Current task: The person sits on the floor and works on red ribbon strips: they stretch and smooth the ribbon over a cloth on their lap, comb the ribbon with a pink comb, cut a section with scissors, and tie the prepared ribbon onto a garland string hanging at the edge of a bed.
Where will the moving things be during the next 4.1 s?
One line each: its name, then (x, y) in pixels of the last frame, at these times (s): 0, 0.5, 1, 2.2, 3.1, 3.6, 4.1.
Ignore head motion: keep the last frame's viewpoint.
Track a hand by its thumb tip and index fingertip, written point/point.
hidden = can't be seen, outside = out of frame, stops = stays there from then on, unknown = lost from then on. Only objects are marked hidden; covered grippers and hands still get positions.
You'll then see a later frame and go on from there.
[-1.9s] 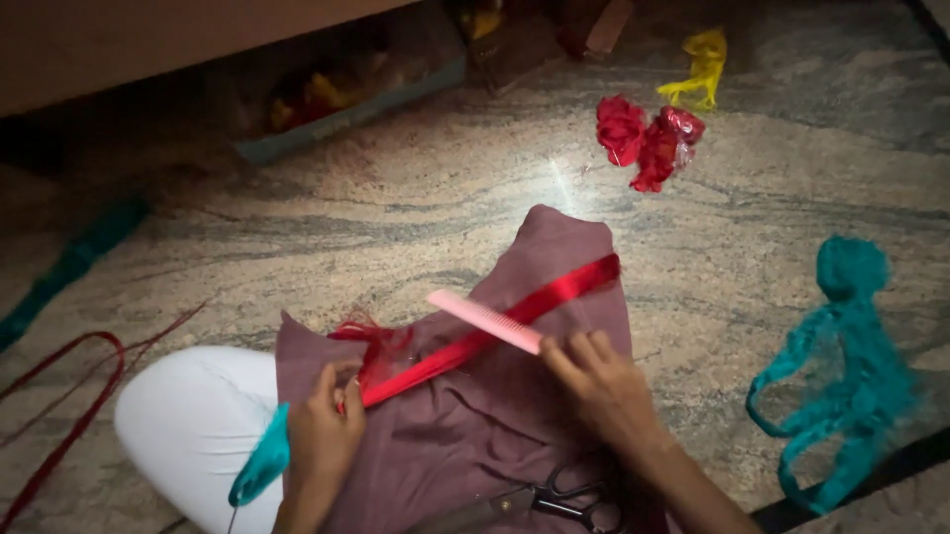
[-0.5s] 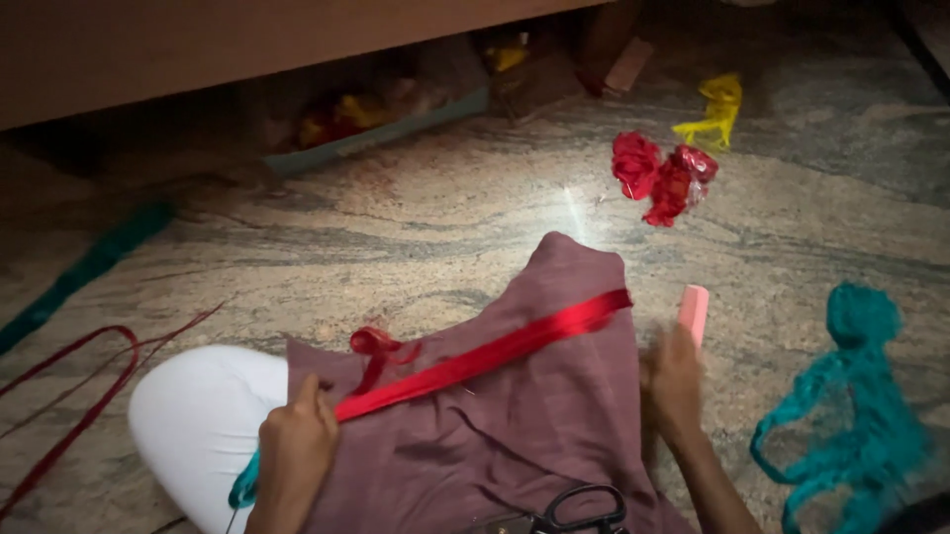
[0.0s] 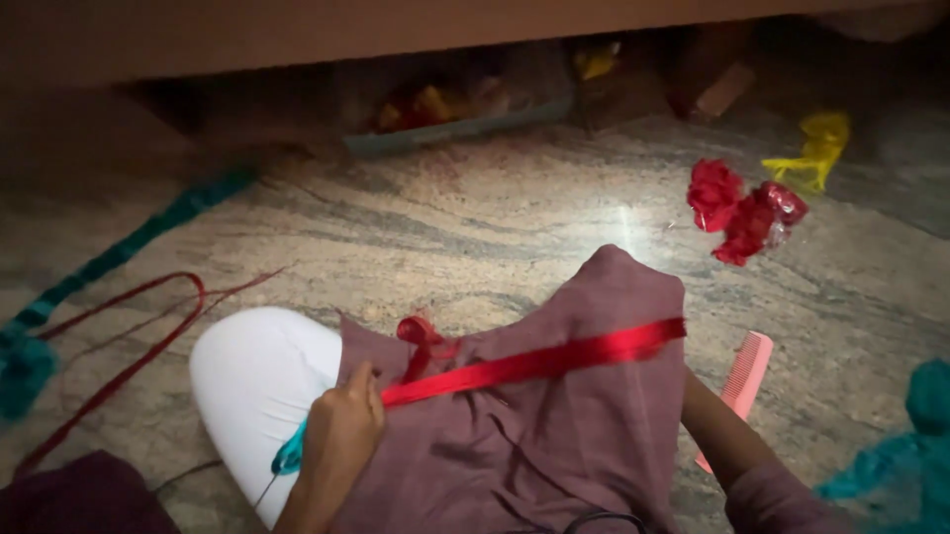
long red silky ribbon bundle: (442, 383) (449, 379) (436, 384) (434, 385) (427, 387) (423, 389) (432, 387)
left hand: (373, 380)/(373, 373) (375, 376)/(373, 368) (365, 369)/(366, 358) (356, 377)/(362, 363) (342, 379)/(346, 366) (343, 381)/(346, 369) (355, 374)/(357, 363)
right hand: (587, 325)/(596, 312) (698, 352)/(696, 320) (711, 413)/(709, 402) (649, 358)/(646, 367) (654, 360)/(647, 363) (660, 361)/(655, 366) (666, 358)/(656, 364)

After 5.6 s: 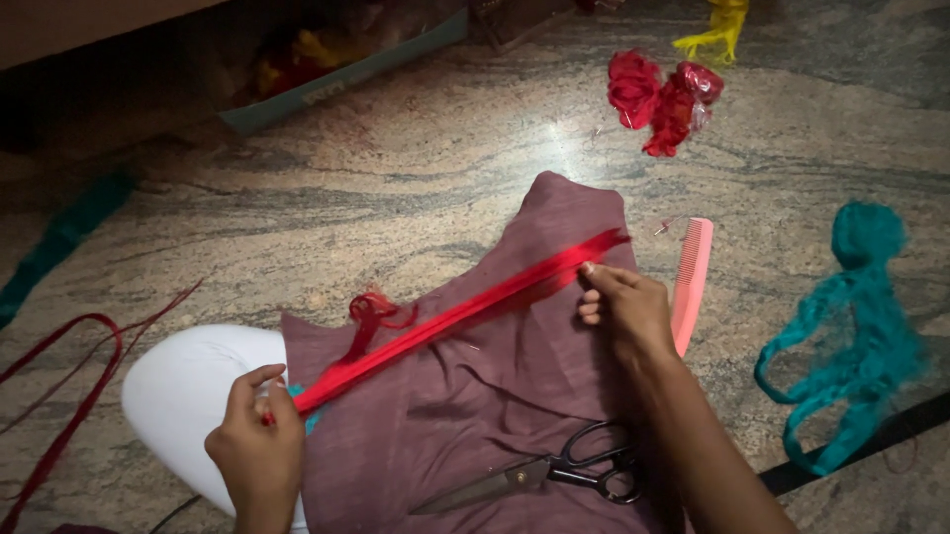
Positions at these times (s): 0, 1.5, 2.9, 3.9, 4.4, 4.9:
long red silky ribbon bundle: (365, 365) (356, 374) (258, 436) (530, 315) (247, 71) outside
left hand: (277, 385)/(276, 374) (287, 383)/(275, 373) (104, 470)/(86, 466) (511, 389)/(565, 417) (218, 105)/outside outside
right hand: (590, 266)/(584, 271) (625, 243)/(637, 243) (554, 315)/(545, 316) (577, 99)/(572, 97) (386, 189)/(344, 135) (369, 157)/(346, 120)

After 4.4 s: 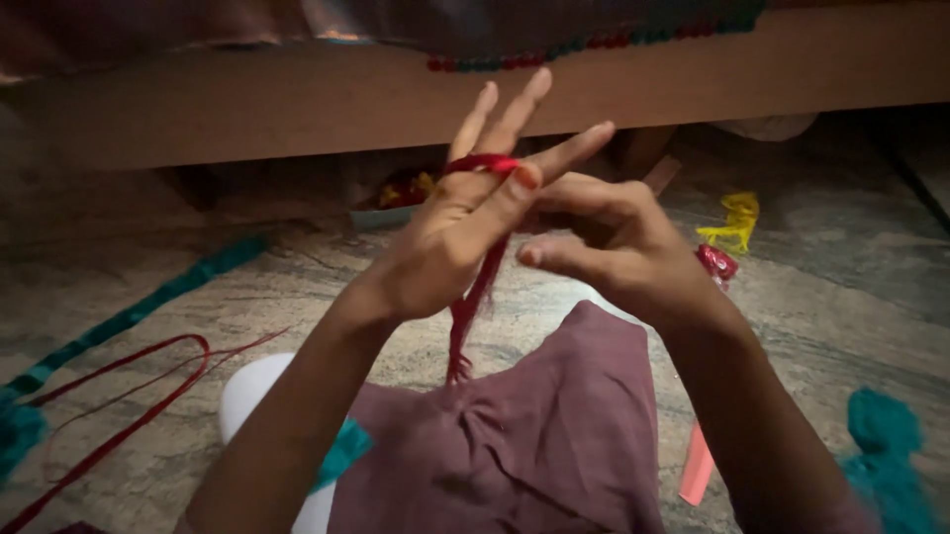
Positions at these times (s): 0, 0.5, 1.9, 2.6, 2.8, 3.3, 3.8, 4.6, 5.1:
pink comb: (699, 457) (699, 457) (590, 345) (585, 342) (661, 332) (600, 334) (619, 316) (697, 292) (564, 342)
long red silky ribbon bundle: (497, 165) (489, 85) (476, 363) (465, 380) (461, 392) (426, 398) (443, 428) (422, 450) (435, 442)
left hand: (519, 174)/(588, 136) (517, 90)/(589, 59) (443, 352)/(472, 331) (429, 369)/(457, 348) (427, 377)/(454, 358) (392, 388)/(421, 371) (405, 416)/(427, 431) (400, 422)/(417, 433) (420, 432)/(412, 409)
right hand: (534, 239)/(515, 207) (529, 220)/(516, 200) (646, 387)/(643, 375) (647, 382)/(635, 366) (662, 371)/(662, 360) (674, 379)/(657, 342) (654, 387)/(632, 338) (689, 349)/(697, 311) (635, 394)/(621, 372)

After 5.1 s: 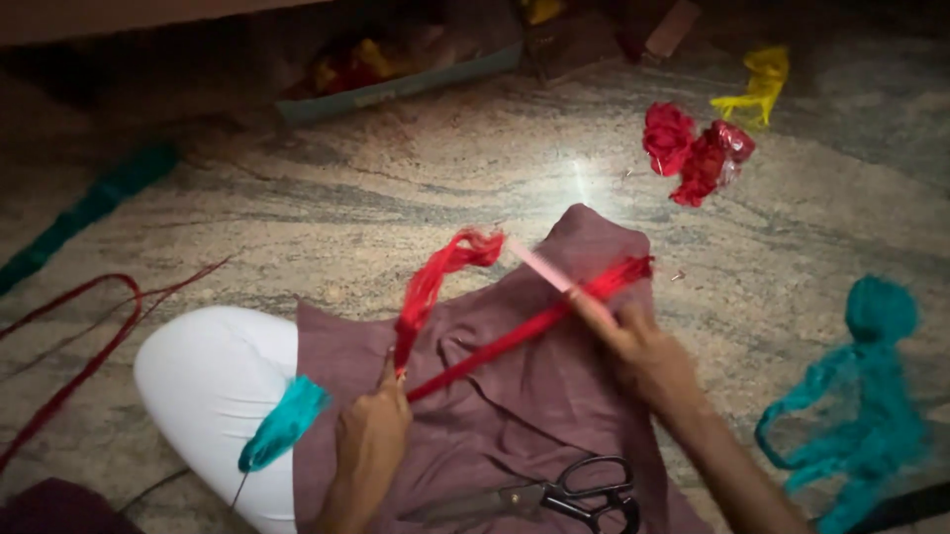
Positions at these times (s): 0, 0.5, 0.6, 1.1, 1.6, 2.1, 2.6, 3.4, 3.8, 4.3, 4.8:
pink comb: (552, 276) (534, 290) (629, 238) (624, 256) (662, 218) (625, 233) (657, 224) (665, 227) (684, 229) (649, 234) (637, 237)
left hand: (398, 386)/(388, 360) (397, 393)/(391, 352) (399, 396)/(392, 351) (397, 394)/(393, 351) (402, 394)/(398, 350) (391, 396)/(394, 349) (388, 403)/(392, 352) stops
right hand: (630, 332)/(615, 309) (607, 321)/(588, 287) (629, 295)/(624, 260) (639, 297)/(641, 254) (671, 294)/(648, 258) (689, 290)/(685, 246) (674, 293)/(675, 250) (663, 273)/(687, 245) (671, 278)/(685, 245) (673, 286)/(688, 248) (663, 283)/(677, 247)

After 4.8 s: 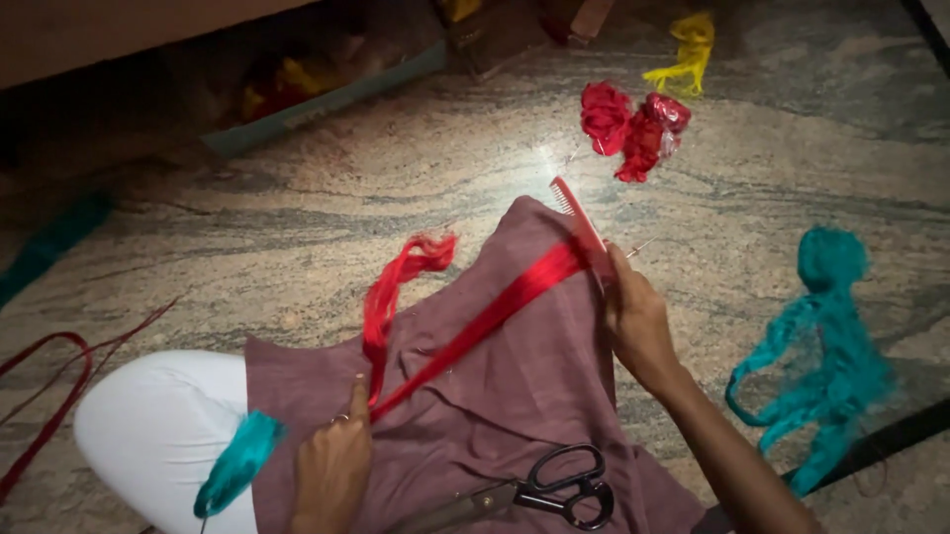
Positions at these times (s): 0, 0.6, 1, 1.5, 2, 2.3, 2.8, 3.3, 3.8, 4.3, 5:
pink comb: (583, 230) (594, 231) (588, 243) (670, 334) (647, 370) stops
long red silky ribbon bundle: (380, 409) (382, 407) (381, 411) (363, 420) (339, 411) (322, 335) (364, 316) (97, 236) outside outside outside
left hand: (355, 426)/(353, 377) (356, 424)/(355, 372) (357, 432)/(354, 375) (341, 413)/(335, 407) (292, 367)/(338, 342) (237, 294)/(286, 253) (241, 233)/(264, 245) outside/(61, 115) (88, 32)/outside outside outside
right hand: (617, 271)/(627, 234) (614, 308)/(614, 282) (634, 302)/(615, 273) (677, 348)/(700, 332) (451, 382)/(435, 342) (368, 357)/(355, 349) (406, 329)/(392, 350) (472, 335)/(462, 325) (236, 168)/(216, 133) (226, 167)/(230, 157) (251, 103)/(249, 82)

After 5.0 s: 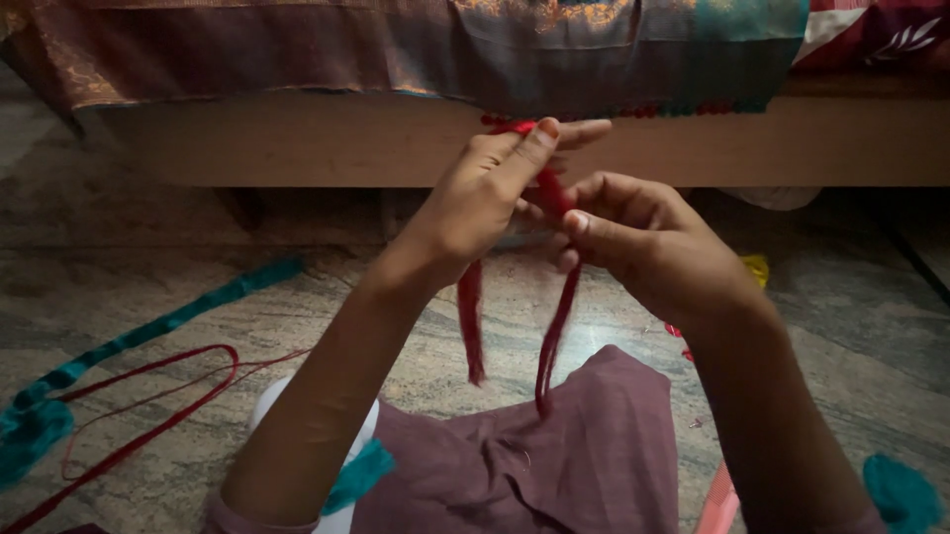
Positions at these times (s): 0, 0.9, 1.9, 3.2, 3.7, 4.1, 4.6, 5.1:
long red silky ribbon bundle: (525, 129) (525, 168) (497, 170) (516, 176) (510, 150) (510, 150) (508, 152) (515, 183)
left hand: (545, 119)/(601, 127) (515, 118)/(579, 129) (543, 185)/(555, 186) (548, 179)/(563, 209) (530, 140)/(576, 169) (528, 139)/(573, 168) (522, 141)/(570, 171) (499, 136)/(558, 162)
right hand: (572, 222)/(555, 212) (578, 301)/(558, 308) (589, 312)/(586, 296) (526, 267)/(534, 183) (534, 212)/(527, 204) (557, 209)/(539, 202) (547, 238)/(534, 230) (598, 330)/(579, 330)

